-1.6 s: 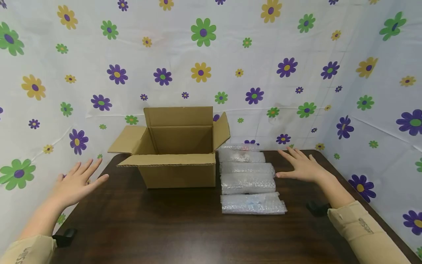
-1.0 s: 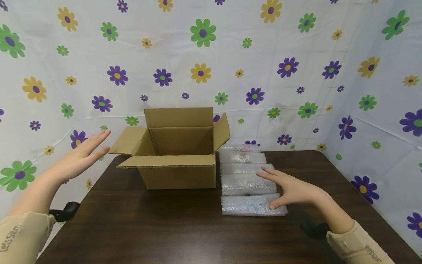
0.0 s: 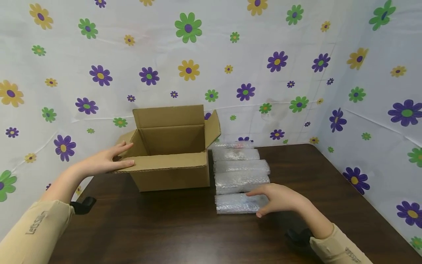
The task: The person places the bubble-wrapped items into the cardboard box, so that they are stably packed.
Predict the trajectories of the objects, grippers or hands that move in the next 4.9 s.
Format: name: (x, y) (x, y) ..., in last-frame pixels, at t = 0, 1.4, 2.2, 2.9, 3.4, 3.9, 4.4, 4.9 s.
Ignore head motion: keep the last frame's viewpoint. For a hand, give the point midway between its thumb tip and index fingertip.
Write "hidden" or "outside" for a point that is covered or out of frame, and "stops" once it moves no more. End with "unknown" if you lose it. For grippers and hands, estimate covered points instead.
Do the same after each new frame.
flat bluish bubble-wrapped item: (247, 203) (246, 205) (247, 205) (249, 200) (254, 188) (255, 174) (248, 158) (221, 139)
right hand: (252, 207) (248, 210) (242, 209) (245, 204) (250, 189) (250, 176) (243, 160) (216, 139)

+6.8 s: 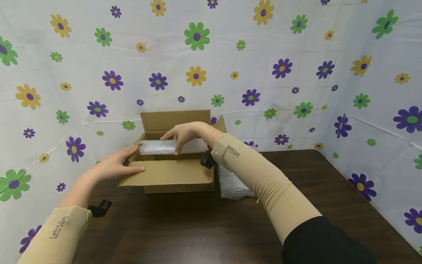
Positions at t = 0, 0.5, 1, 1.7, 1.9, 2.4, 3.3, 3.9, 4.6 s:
right hand: (165, 147) (166, 150) (168, 150) (167, 153) (168, 152) (180, 148) (234, 180) (242, 182) (240, 185)

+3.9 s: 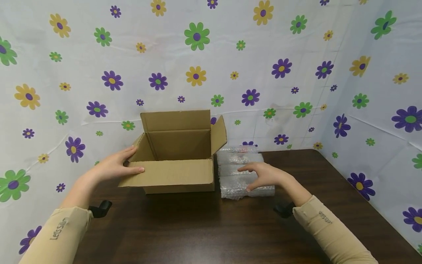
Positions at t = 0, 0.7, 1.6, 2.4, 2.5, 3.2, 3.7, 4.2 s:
thick bubble-wrapped roll: (247, 186) (247, 186) (248, 186) (250, 184) (250, 183) (249, 184) (255, 181) (257, 176)
right hand: (242, 181) (241, 184) (242, 187) (244, 185) (244, 185) (244, 185) (248, 181) (251, 175)

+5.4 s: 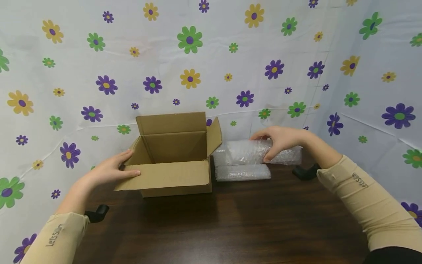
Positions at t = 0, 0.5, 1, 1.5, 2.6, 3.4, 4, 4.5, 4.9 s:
thick bubble-wrapped roll: (261, 153) (257, 138) (235, 128) (206, 125) (176, 132) (173, 135) (175, 137) (175, 144) (181, 160)
right hand: (258, 151) (252, 135) (228, 126) (199, 124) (171, 134) stops

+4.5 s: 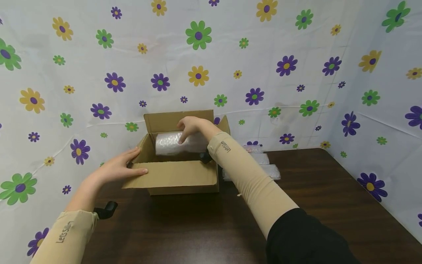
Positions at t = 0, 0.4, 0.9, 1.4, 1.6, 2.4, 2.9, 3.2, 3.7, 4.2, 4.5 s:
thick bubble-wrapped roll: (183, 143) (188, 159) stops
right hand: (176, 135) (178, 134) (174, 131) (186, 123) (206, 122) (249, 151) (250, 166) (248, 170) (249, 171) stops

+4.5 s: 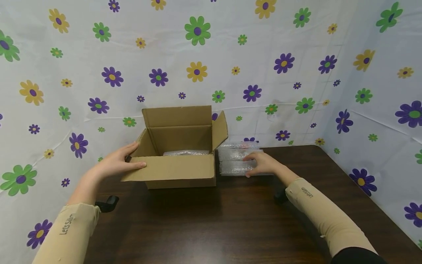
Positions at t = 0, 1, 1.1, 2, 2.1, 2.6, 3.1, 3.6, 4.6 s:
slim bubble-wrapped roll: (248, 168) (248, 168) (248, 169) (249, 169) (250, 168) (253, 155) (258, 141) (260, 123) (249, 106)
right hand: (244, 169) (243, 171) (243, 171) (245, 170) (246, 169) (250, 153) (253, 140) (258, 122) (245, 104)

